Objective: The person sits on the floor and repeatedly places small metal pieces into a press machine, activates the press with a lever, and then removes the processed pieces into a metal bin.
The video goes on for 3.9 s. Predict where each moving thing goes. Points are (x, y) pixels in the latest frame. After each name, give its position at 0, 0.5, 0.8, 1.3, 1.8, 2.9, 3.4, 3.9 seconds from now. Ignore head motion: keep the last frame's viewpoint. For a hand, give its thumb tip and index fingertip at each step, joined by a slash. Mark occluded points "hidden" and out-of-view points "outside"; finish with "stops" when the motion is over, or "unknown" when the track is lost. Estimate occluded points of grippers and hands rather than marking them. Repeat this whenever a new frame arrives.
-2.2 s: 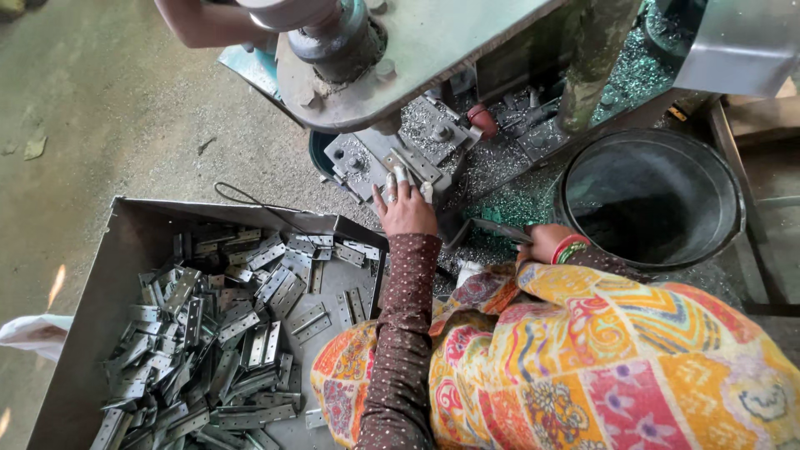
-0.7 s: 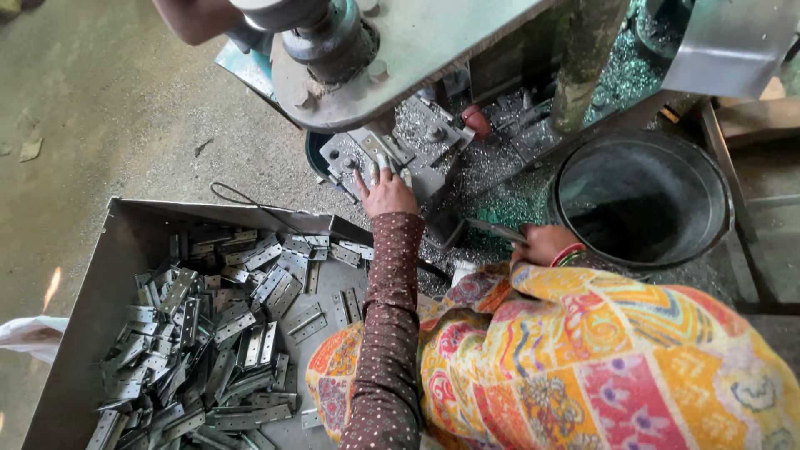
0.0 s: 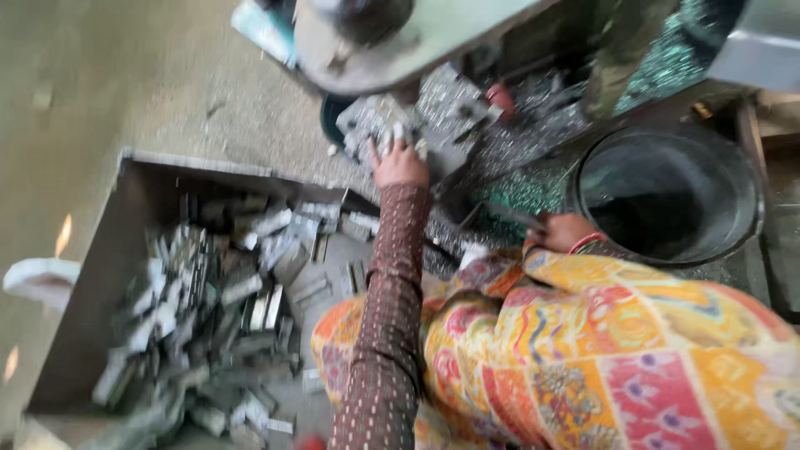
metal press lever: (515, 217) (516, 192) (516, 193) (516, 190) (516, 194) (509, 199) (508, 201) (506, 206)
steel hinge: (388, 121) (396, 107) stops
steel hinge: (355, 278) (355, 278) (355, 278) (340, 250) (352, 245) hidden (330, 201) (413, 168)
steel hinge: (309, 292) hidden hidden hidden hidden hidden (333, 209) (431, 162)
left hand: (424, 150)/(415, 144) (316, 274)/(288, 271) (319, 274)/(290, 277) (330, 252)/(307, 252) (337, 245)/(318, 247) (356, 246)/(347, 241) (331, 211)/(317, 214) (427, 199)/(414, 175)
right hand: (531, 236)/(542, 230) (531, 212)/(553, 203) (532, 212)/(552, 203) (533, 210)/(552, 202) (535, 212)/(552, 205) (529, 219)/(545, 213) (526, 221)/(539, 216) (519, 225)/(535, 219)

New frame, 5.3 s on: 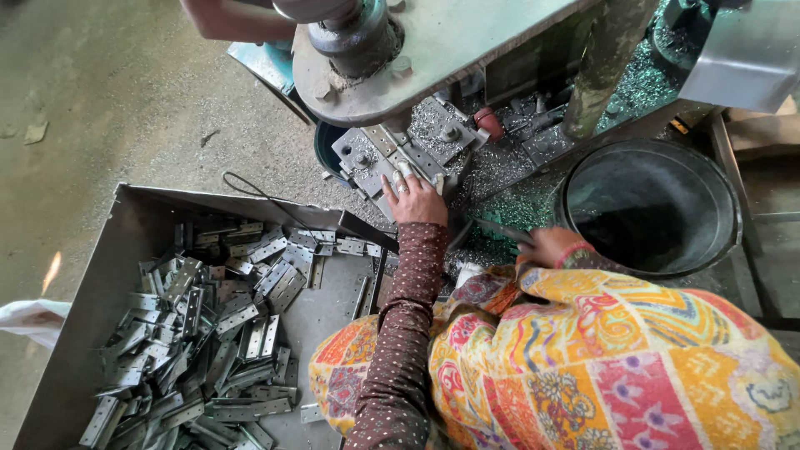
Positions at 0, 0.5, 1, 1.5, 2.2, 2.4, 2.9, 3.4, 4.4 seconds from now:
metal press lever: (505, 231) (497, 220) (499, 224) (501, 227) (493, 216) (504, 230) (494, 214) (496, 212) (503, 230)
steel hinge: (402, 166) (398, 160) (399, 155) (402, 152) (391, 141) (390, 139) hidden hidden hidden
steel hinge: (426, 164) (426, 164) (426, 164) hidden hidden hidden (433, 172) (411, 163) (402, 167)
left hand: (427, 184)/(413, 177) (426, 181)/(417, 179) (421, 180)/(416, 180) (415, 176)/(412, 178) (412, 171)/(410, 170) (410, 162)/(407, 166) (443, 200)/(436, 197) (416, 174)/(408, 176) (428, 186)/(419, 184)
right hand: (517, 252)/(530, 248) (518, 241)/(532, 232) (518, 243)/(533, 237) (516, 245)/(529, 237) (516, 237)/(531, 229) (519, 244)/(529, 237) (503, 227)/(522, 218) (506, 225)/(523, 214) (518, 245)/(534, 239)

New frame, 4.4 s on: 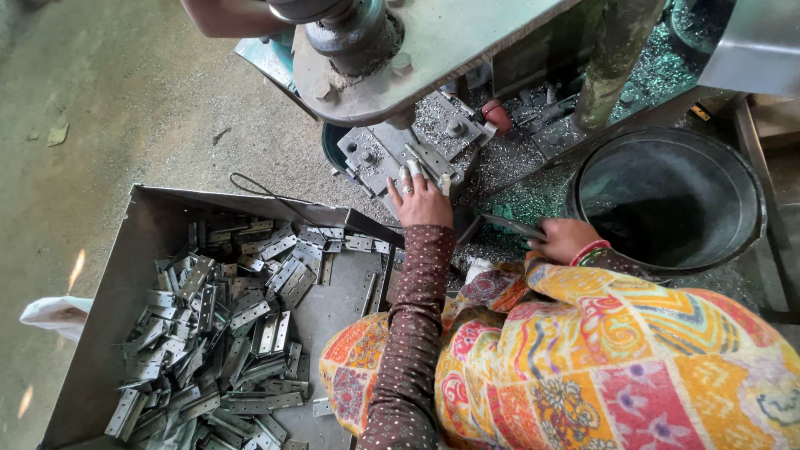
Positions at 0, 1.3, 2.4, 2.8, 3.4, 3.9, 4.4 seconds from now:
steel hinge: (408, 165) (406, 147) (398, 144) (393, 137) stops
left hand: (435, 184)/(426, 181) (432, 183)/(427, 181) (416, 167)/(415, 170) (329, 239)/(316, 242) (366, 275)/(353, 275) (362, 252)/(329, 253) (358, 255)/(351, 250)

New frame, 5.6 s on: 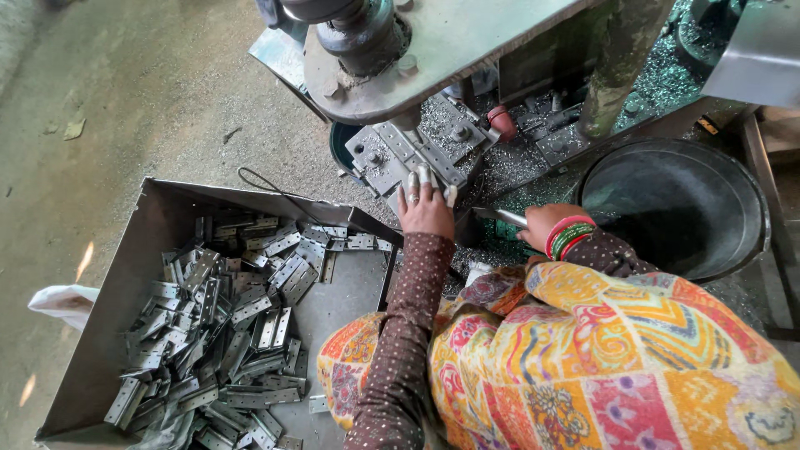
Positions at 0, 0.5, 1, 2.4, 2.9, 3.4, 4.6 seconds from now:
metal press lever: (502, 216) (523, 237) (517, 234) (513, 231) (505, 214) stops
steel hinge: (421, 174) (419, 167) (410, 156) (402, 141) hidden hidden hidden
steel hinge: (442, 171) (436, 158) (436, 158) hidden (463, 179) (413, 176) (416, 156)
left hand: (444, 198)/(437, 192) (440, 193)/(433, 190) (432, 184)/(426, 178) (418, 166)/(415, 168) (456, 196)/(452, 194) (416, 202)/(397, 180) (435, 186)/(424, 182)
right hand: (519, 236)/(535, 227) (537, 255)/(549, 242) (530, 252)/(546, 244) (526, 251)/(539, 245) (520, 232)/(537, 223) (519, 232)/(536, 225) (526, 240)/(542, 231)

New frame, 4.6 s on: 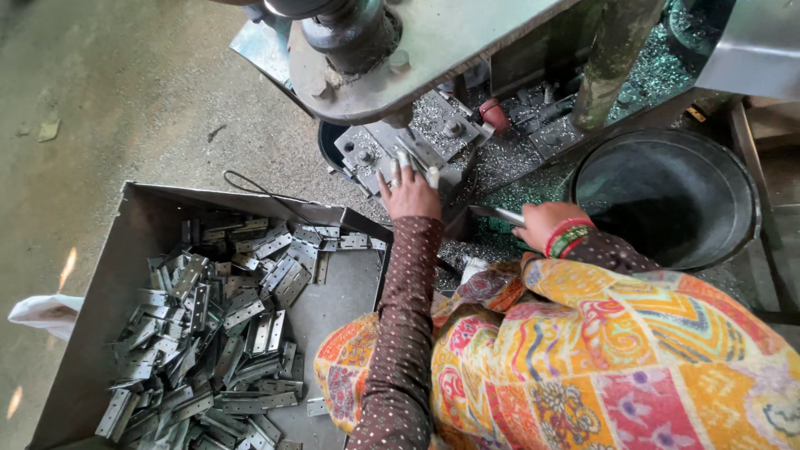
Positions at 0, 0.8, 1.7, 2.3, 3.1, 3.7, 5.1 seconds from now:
steel hinge: (408, 153) (393, 140) (385, 137) stops
steel hinge: hidden hidden hidden (336, 234) (360, 260) (350, 264) (413, 174)
left hand: (428, 183)/(417, 178) (415, 168)/(407, 166) (339, 218)/(326, 220) (356, 252)/(356, 240) (363, 282)/(341, 259) (354, 271)/(346, 258) (434, 195)/(428, 191)

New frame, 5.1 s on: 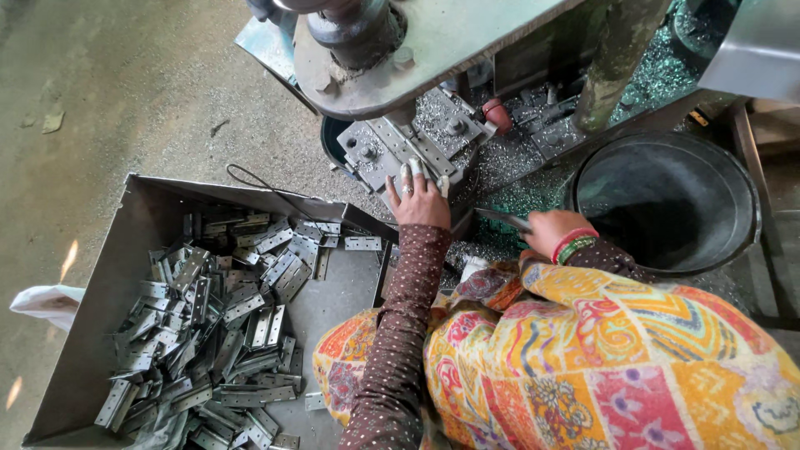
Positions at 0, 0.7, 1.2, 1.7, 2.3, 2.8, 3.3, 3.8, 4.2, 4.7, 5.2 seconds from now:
steel hinge: (415, 167) (415, 167) (413, 160) (405, 155) (403, 149) (396, 146) (397, 142) (399, 140) (396, 141) (393, 136) (397, 133)
left hand: (435, 189)/(430, 185) (433, 191)/(427, 183) (432, 191)/(427, 186) (430, 182)/(424, 181) (431, 173)/(421, 175) (420, 177)/(417, 177) (419, 173)/(416, 175) (424, 172)/(418, 173) (421, 175)/(417, 176) (416, 167)/(412, 169) (428, 173)/(419, 171)

